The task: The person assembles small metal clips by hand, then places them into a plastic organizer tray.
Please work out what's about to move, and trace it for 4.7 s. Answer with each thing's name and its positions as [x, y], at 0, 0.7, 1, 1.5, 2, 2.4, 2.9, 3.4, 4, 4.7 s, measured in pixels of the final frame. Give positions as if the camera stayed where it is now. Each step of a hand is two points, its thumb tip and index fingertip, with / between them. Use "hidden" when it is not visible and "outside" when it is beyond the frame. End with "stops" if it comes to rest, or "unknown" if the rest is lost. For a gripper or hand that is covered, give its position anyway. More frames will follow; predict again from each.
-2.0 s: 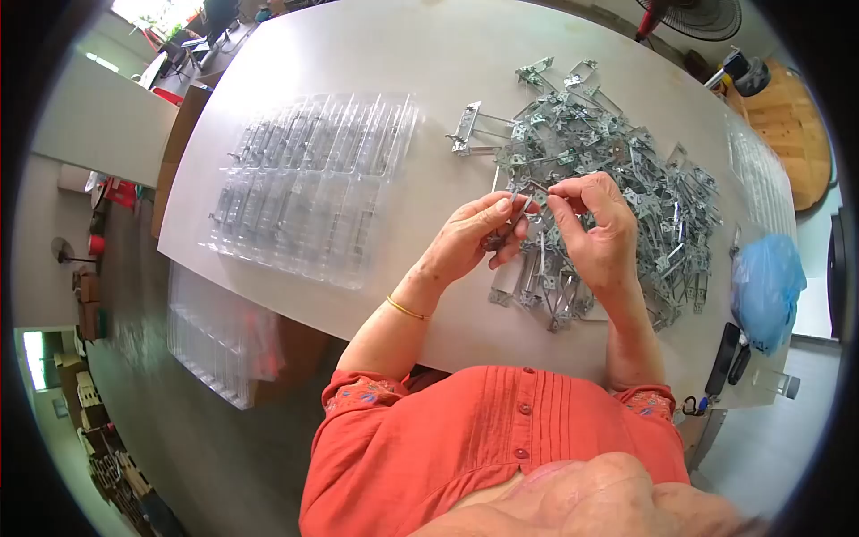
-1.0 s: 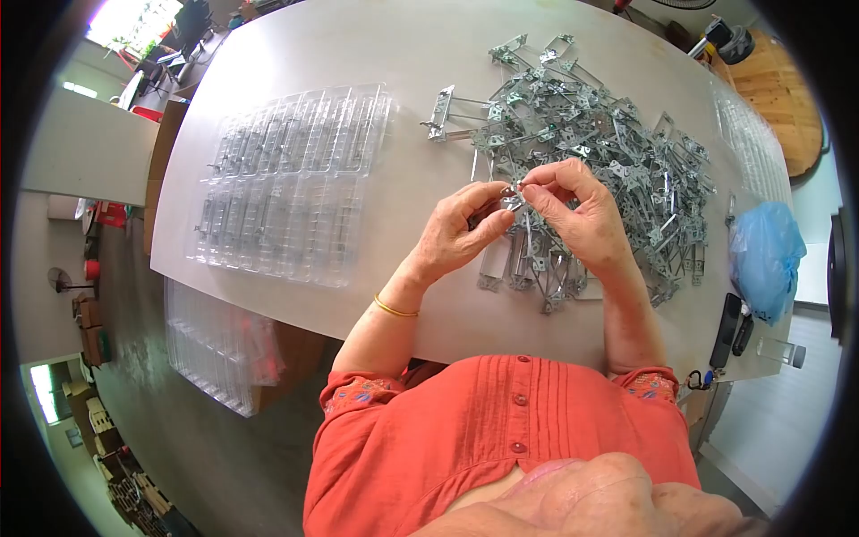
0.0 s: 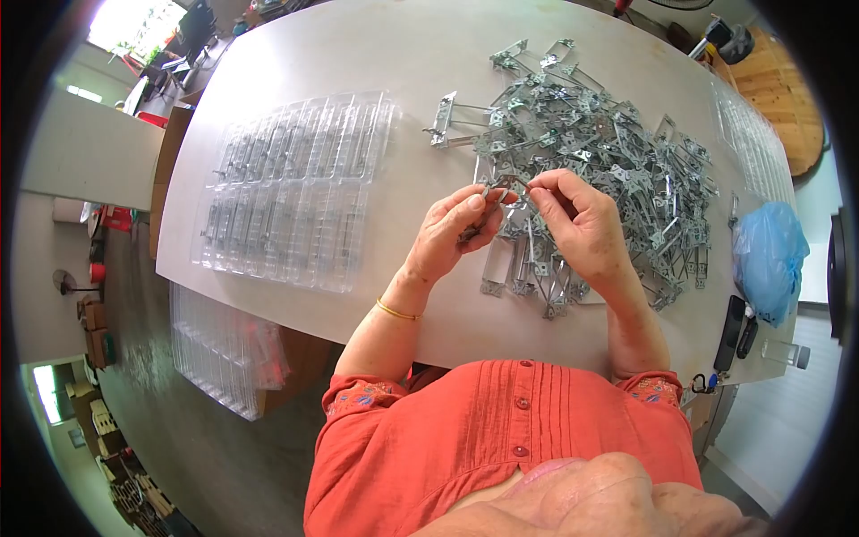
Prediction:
metal clip bracket: [489, 205] [511, 203] [517, 234] [486, 211] [496, 199] [494, 218] [470, 191] [497, 220] [494, 220] [491, 223]
thin metal pin tool: [522, 184] [520, 186] [540, 184] [515, 197] [517, 195] [513, 200] [516, 193] [505, 206] [513, 204] [509, 215]
left hand: [478, 195]/[510, 197] [497, 218]/[510, 214] [512, 242]/[520, 234] [482, 199]/[509, 201] [488, 200]/[508, 199] [491, 202]/[508, 193] [469, 211]/[483, 170] [493, 221]/[508, 207] [494, 216]/[507, 208] [518, 237]/[510, 218]
right hand: [536, 194]/[536, 188] [536, 185]/[524, 196] [543, 185]/[543, 194] [530, 209]/[531, 208] [528, 206]/[533, 210] [527, 207]/[528, 201] [525, 199]/[523, 203] [527, 213]/[524, 213] [529, 212]/[532, 203] [520, 220]/[514, 217]

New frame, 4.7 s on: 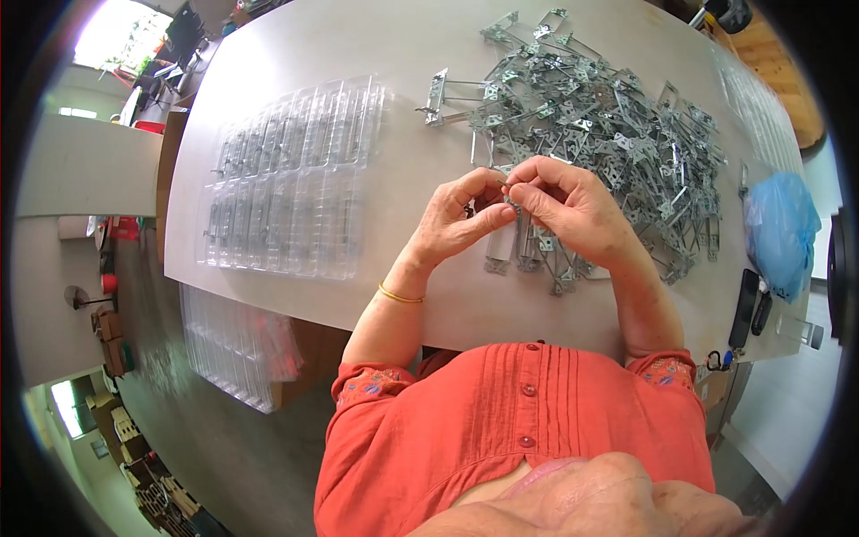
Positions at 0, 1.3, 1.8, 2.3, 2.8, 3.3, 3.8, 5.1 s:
metal clip bracket: [489, 199] [486, 188] [509, 198] [500, 222] [478, 192] [500, 182] [461, 170] [497, 180]
thin metal pin tool: [506, 189] [510, 170] [513, 173] [520, 179] [506, 177] [510, 185] [510, 167] [527, 160]
left hand: [517, 211]/[509, 193] [481, 190]/[500, 179] [500, 208]/[510, 198] [513, 241]/[513, 223] [469, 177]/[497, 180] [499, 206]/[507, 194] [441, 176]/[466, 134] [471, 173]/[494, 183]
right hand: [518, 193]/[512, 190] [526, 180]/[520, 171] [523, 172]/[515, 189] [529, 181]/[542, 186] [523, 191]/[526, 191] [524, 193]/[522, 196] [525, 177]/[523, 181] [543, 168]/[544, 164]

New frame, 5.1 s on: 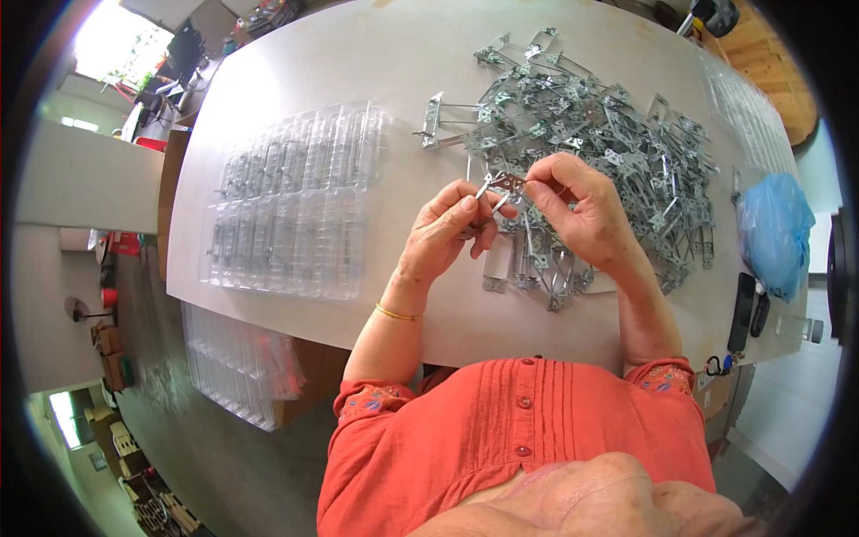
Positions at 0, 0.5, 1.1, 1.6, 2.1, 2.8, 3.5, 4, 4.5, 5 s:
left hand: [466, 196]/[488, 205] [481, 205]/[495, 207] [503, 224]/[505, 222] [483, 208]/[498, 211] [469, 200]/[491, 198] [495, 224]/[504, 222] [469, 196]/[490, 195] [489, 211]/[501, 211] [484, 207]/[489, 207] [490, 203]/[493, 191]

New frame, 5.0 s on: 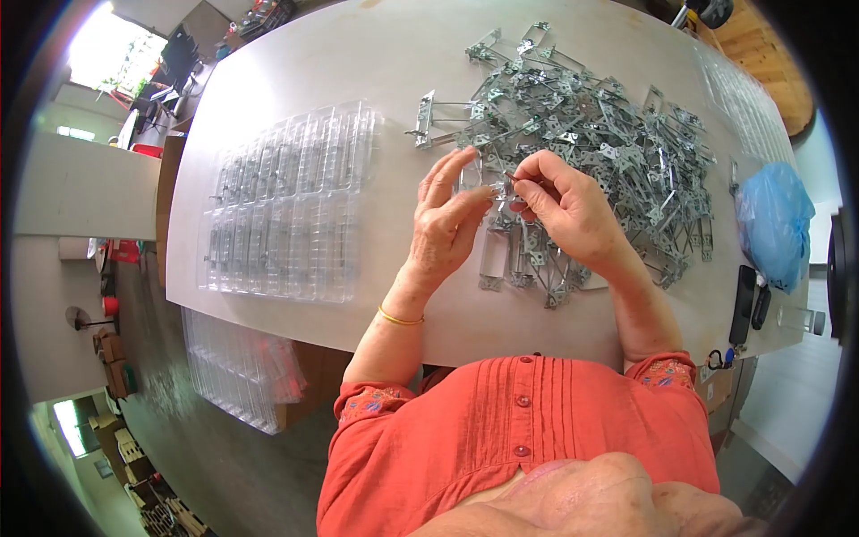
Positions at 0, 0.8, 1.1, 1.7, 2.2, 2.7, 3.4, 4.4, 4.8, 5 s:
metal clip bracket: [497, 192] [463, 172] [456, 172] [453, 176] [449, 174] [445, 173] [218, 254] hidden hidden hidden
thin metal pin tool: [510, 177] [479, 198] [477, 205] [480, 200] [472, 217] [436, 360] [429, 347] stops
left hand: [484, 201]/[486, 189] [463, 191]/[467, 195] [461, 190]/[464, 197] [462, 190]/[453, 197] [456, 187]/[447, 196] [451, 184]/[444, 190] [227, 274]/[225, 281] [279, 258]/[269, 262] [395, 155]/[384, 156] [430, 121]/[424, 109]
right hand: [520, 185]/[521, 181] [492, 205]/[493, 192] [490, 209]/[491, 198] [496, 208]/[499, 200] [489, 227]/[490, 219] [448, 361]/[447, 352] [440, 350]/[439, 340] stops

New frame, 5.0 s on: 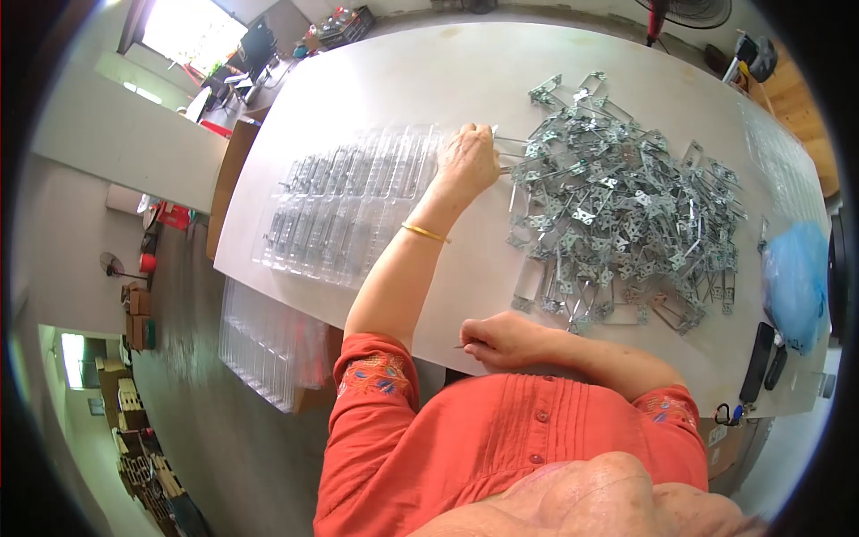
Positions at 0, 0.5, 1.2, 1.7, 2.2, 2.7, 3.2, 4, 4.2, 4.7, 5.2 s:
metal clip bracket: [505, 150] [498, 146] [528, 193] [546, 226] [541, 235] [551, 247] [557, 265] [543, 248] [548, 245] [561, 266] [561, 286]
thin metal pin tool: [460, 346] [462, 345] [523, 280] [575, 218] [569, 224] [564, 244] [575, 232] [574, 232] [575, 235] [573, 255] [572, 248]
left hand: [490, 153]/[486, 141] [482, 153]/[475, 145] [541, 200]/[543, 199] [534, 213]/[539, 220] [538, 231]/[541, 226] [549, 259]/[549, 237] [555, 283]/[567, 250] [538, 242]/[559, 225] [543, 250]/[560, 229] [552, 274]/[560, 256] [554, 291]/[551, 292]
right hand: [471, 350]/[470, 344] [473, 350]/[472, 344] [478, 369]/[479, 362] [584, 232]/[581, 232] [579, 233]/[579, 231] [574, 243]/[571, 228] [583, 236]/[582, 230] [581, 240]/[579, 241] [583, 245]/[582, 236] [581, 240]/[575, 255] [597, 234]/[597, 241]

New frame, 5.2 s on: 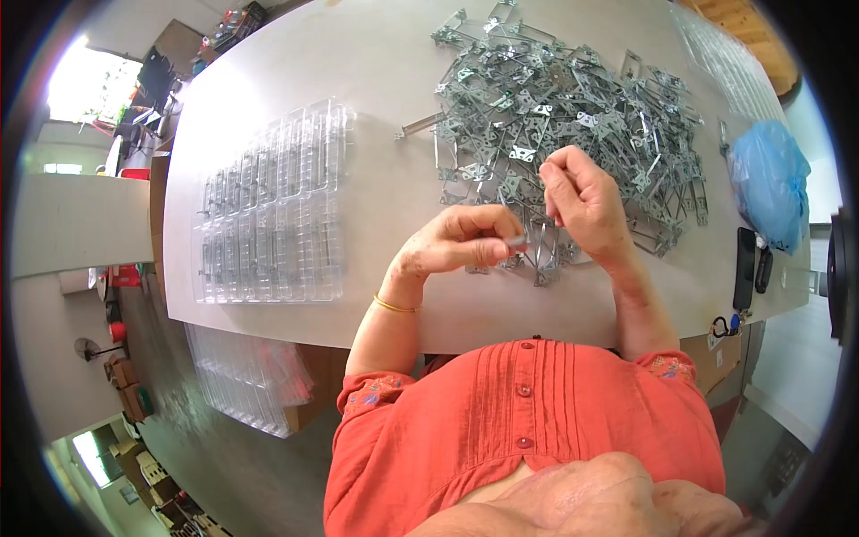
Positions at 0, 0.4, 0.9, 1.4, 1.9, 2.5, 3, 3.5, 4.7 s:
metal clip bracket: [514, 242] [483, 201] [487, 208] [486, 203] [483, 186] [448, 185] [446, 173] [463, 182] [454, 177]
thin metal pin tool: [516, 195] [513, 188] [516, 192] [519, 177] [517, 174] [496, 170] [465, 160] [470, 173] [481, 166]
left hand: [507, 252]/[505, 252] [476, 199]/[487, 208] [485, 208]/[491, 214] [452, 179]/[483, 180] [478, 207]/[475, 150] [438, 173]/[469, 164] [440, 168]/[461, 162] [480, 193]/[479, 176] [442, 185]/[466, 173]
right hand: [544, 173]/[545, 180] [527, 199]/[526, 201] [528, 200]/[530, 203] [529, 191]/[525, 187] [532, 173]/[520, 178] [505, 180]/[508, 177] [481, 174]/[485, 158] [485, 180]/[483, 171] [493, 170]/[487, 164]

